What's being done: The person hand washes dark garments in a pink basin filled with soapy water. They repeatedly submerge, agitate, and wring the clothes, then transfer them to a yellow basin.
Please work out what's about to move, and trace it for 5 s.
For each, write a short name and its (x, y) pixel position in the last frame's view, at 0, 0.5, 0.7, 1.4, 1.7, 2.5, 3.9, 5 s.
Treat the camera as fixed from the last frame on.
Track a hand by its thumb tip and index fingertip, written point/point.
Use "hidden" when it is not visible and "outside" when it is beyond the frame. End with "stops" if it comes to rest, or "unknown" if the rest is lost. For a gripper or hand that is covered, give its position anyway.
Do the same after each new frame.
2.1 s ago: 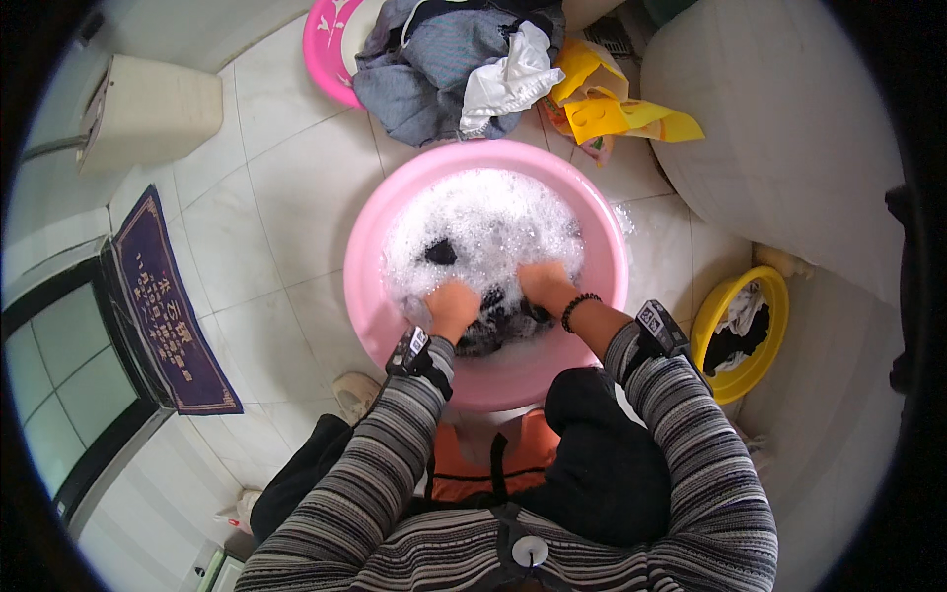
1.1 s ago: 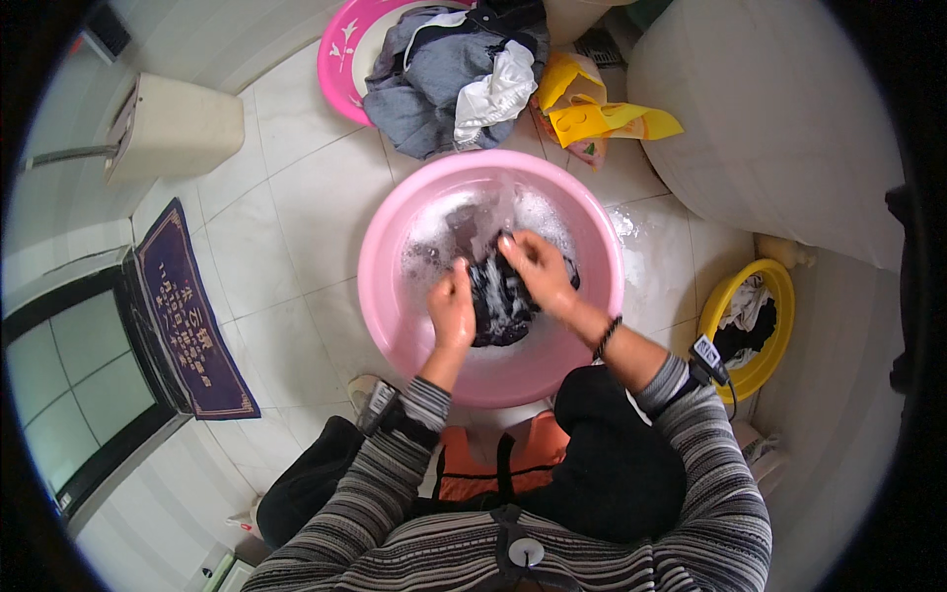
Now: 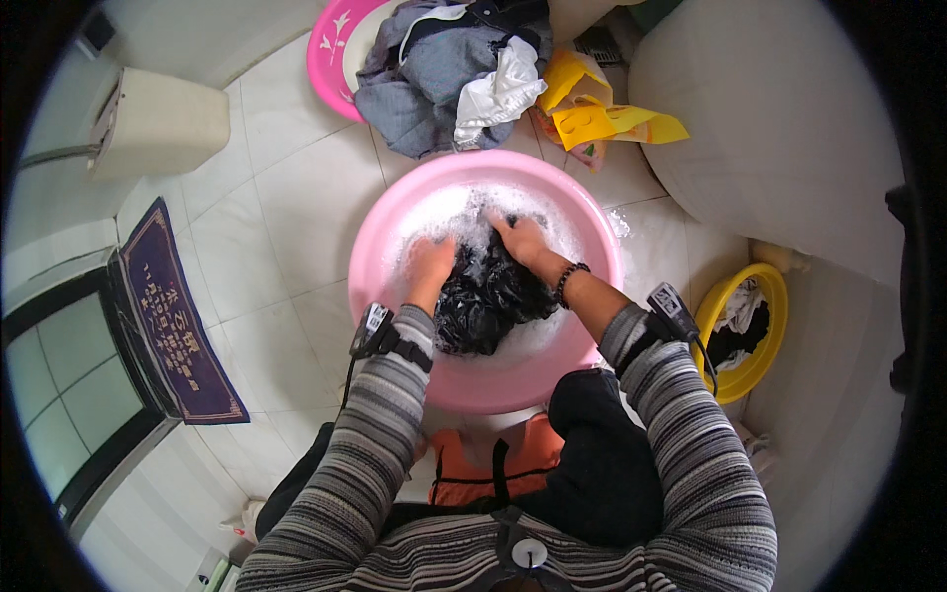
black garment: (485, 296) (485, 311) (483, 301) (484, 295) (474, 291) (477, 275) (475, 277) (229, 459)
left hand: (453, 236)/(443, 248) (481, 339)/(463, 300) (479, 337)/(464, 284) (449, 251)/(437, 253) (404, 262)/(404, 260) (406, 257)/(407, 226) (427, 270)/(424, 241) unknown
right hand: (489, 220)/(505, 233) (508, 353)/(507, 301) (499, 345)/(489, 295) (486, 254)/(506, 256) (536, 265)/(532, 256) (569, 270)/(557, 244) (546, 274)/(542, 259) (466, 337)/(470, 209)

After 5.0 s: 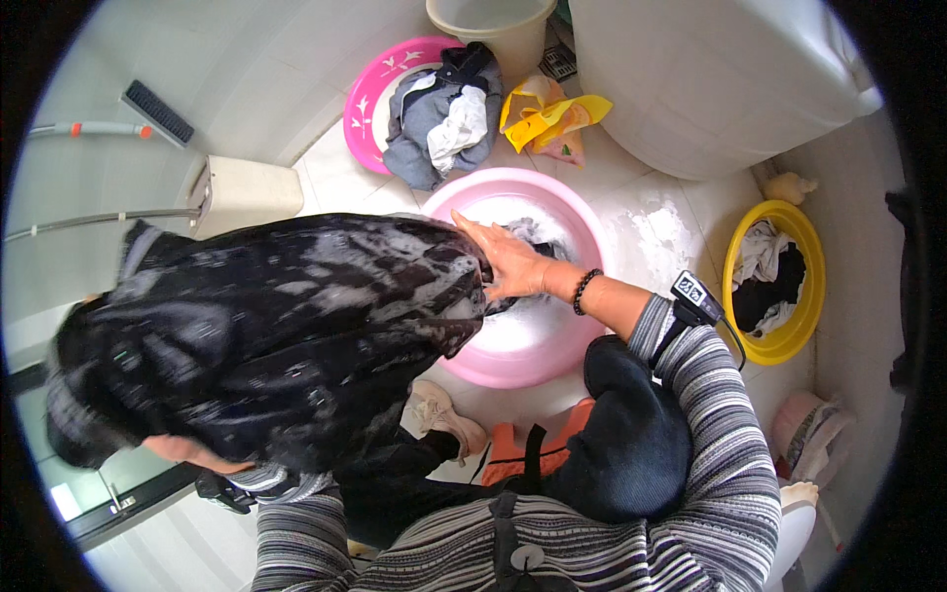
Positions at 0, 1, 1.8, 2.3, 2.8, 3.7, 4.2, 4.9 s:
black garment: (281, 333) (432, 272) (399, 342) (508, 283) (509, 283) (504, 280) (517, 284) (514, 277)
left hand: (156, 327)/(179, 308) (373, 270)/(367, 263) (449, 343)/(438, 303) (456, 296)/(439, 283) (499, 331)/(487, 266) (495, 289)/(490, 227) (489, 312)/(489, 288) (503, 348)/(496, 283)
right hand: (477, 310)/(457, 213) (477, 275)/(457, 231) (383, 411)/(379, 341) (524, 248)/(524, 204) (552, 294)/(531, 262) (546, 310)/(523, 251) (563, 296)/(556, 281) (558, 290)/(552, 278)

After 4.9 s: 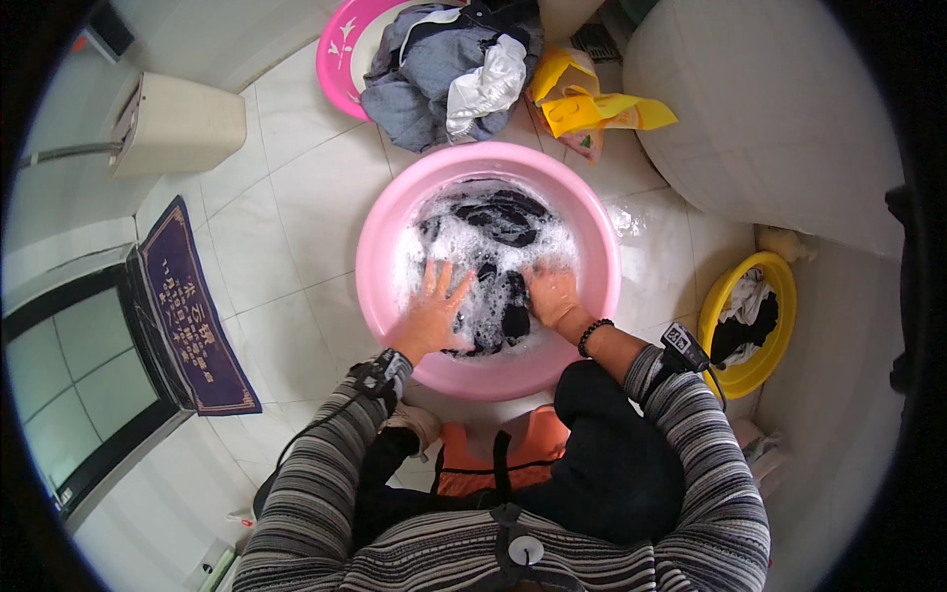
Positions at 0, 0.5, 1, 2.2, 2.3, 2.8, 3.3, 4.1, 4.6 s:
left hand: (467, 345)/(469, 272) (479, 323)/(473, 308) (481, 270)/(481, 191) (468, 328)/(483, 261) (467, 337)/(486, 272) (455, 318)/(455, 311) (501, 344)/(487, 304) (453, 270)/(472, 225) (453, 292)/(462, 257)
right hand: (535, 289)/(529, 272) (522, 306)/(523, 307) (514, 267)/(477, 230) (516, 285)/(499, 232) (512, 309)/(495, 244) (524, 282)/(525, 280) (519, 330)/(504, 281) (515, 276)/(486, 229) (516, 273)/(507, 248)

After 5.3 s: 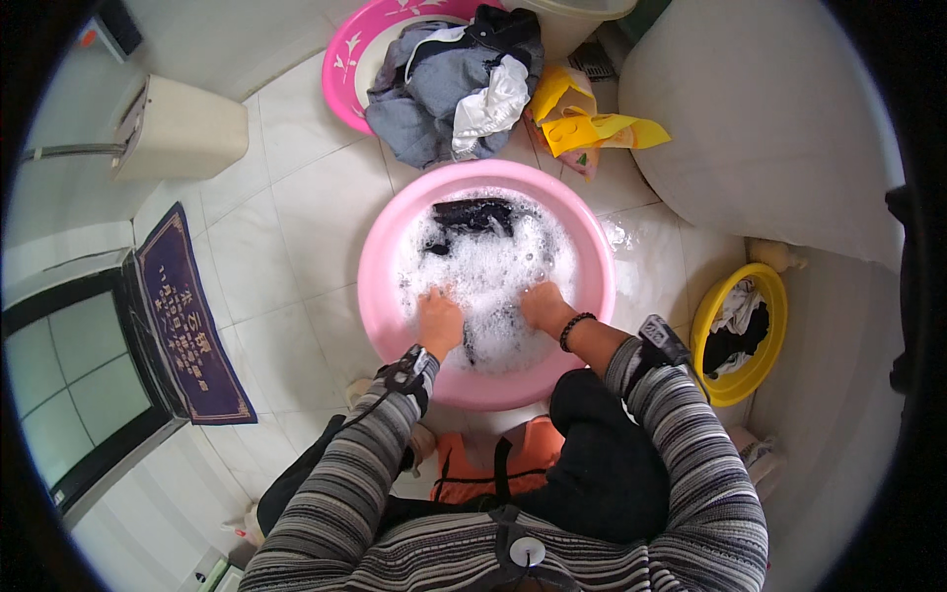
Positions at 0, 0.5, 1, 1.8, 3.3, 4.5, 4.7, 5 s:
black garment: (479, 263) (561, 302) stops
left hand: (458, 314)/(455, 303) (497, 265)/(488, 261) (407, 218)/(449, 210) (483, 254)/(502, 237) (501, 265)/(500, 262) (490, 232)/(483, 236) (482, 243)/(471, 247) (514, 265)/(502, 256)
right hand: (526, 311)/(522, 299) (479, 317)/(465, 276) (461, 289)/(461, 274) (484, 237)/(491, 241) (479, 299)/(466, 260) (498, 238)/(473, 232) (443, 305)/(491, 243) (472, 254)/(473, 254)

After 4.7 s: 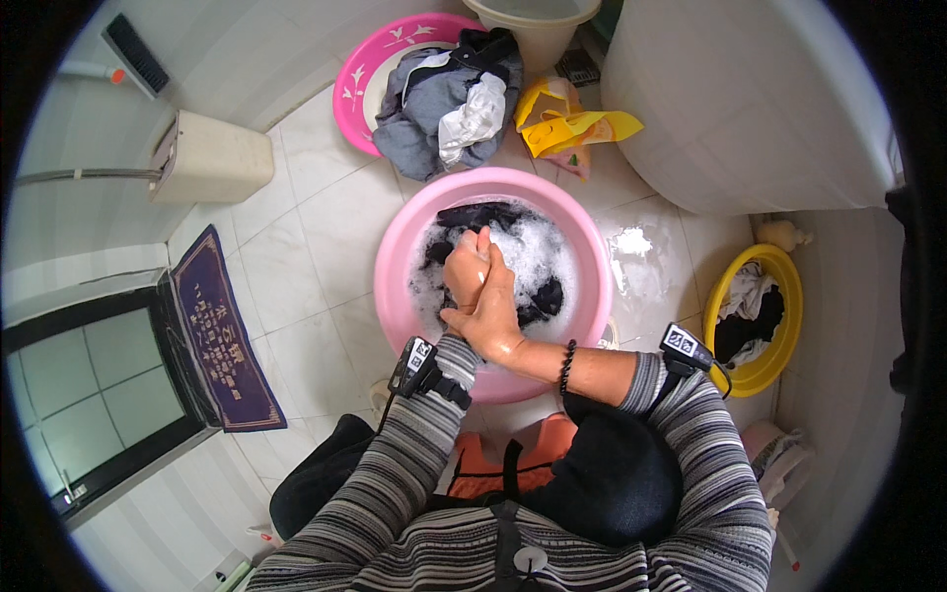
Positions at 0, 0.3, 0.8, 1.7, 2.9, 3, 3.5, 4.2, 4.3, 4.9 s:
left hand: (484, 245)/(476, 250) (512, 263)/(503, 256) (413, 202)/(459, 185) (426, 231)/(491, 206) (502, 271)/(494, 278) (491, 257)/(485, 270) (460, 240)/(453, 231) (459, 224)/(491, 212) (412, 213)/(461, 192) (462, 248)/(497, 237)
right hand: (445, 300)/(488, 243) (475, 256)/(477, 257) (486, 239)/(464, 254) (479, 231)/(468, 236) (484, 308)/(461, 282) (482, 317)/(461, 281) (452, 302)/(465, 301) (532, 207)/(508, 227) (493, 243)/(458, 261) (501, 221)/(493, 240)

